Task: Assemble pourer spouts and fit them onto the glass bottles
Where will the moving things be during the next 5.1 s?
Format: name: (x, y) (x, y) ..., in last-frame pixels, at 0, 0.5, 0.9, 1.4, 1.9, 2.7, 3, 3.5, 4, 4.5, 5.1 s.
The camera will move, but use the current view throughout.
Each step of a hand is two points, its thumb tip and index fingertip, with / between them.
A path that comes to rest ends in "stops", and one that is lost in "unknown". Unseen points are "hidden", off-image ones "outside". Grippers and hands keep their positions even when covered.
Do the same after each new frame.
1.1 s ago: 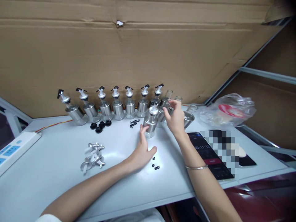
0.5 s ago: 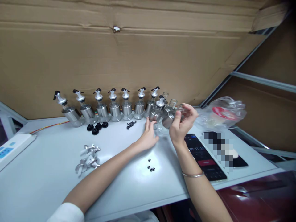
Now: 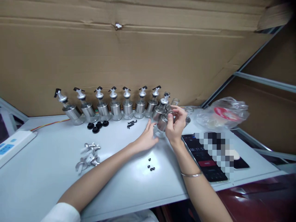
steel-sleeved glass bottle without spout: (164, 122) (162, 125) (156, 125) stops
silver pourer spout body: (94, 161) (94, 161) (94, 161) (94, 161) (94, 161) (106, 143) (118, 153) (121, 151) (123, 152) stops
left hand: (157, 140)/(156, 124) (135, 169)/(142, 157) (130, 172)/(140, 166) (122, 165)/(129, 167) (95, 147)/(99, 145) (113, 147)/(106, 143) (124, 159)/(117, 155) (124, 160)/(124, 148) (125, 161)/(127, 154) (122, 160)/(127, 156) (124, 162)/(128, 158)
right hand: (170, 115)/(172, 112) (164, 119)/(166, 115) (149, 127)/(145, 126) (128, 155)/(122, 148) (127, 158)/(122, 148) (124, 156)/(121, 149) (122, 149)/(122, 150) (124, 147)/(123, 149) (125, 146)/(123, 149) (128, 146)/(124, 148) (144, 148)/(145, 154)

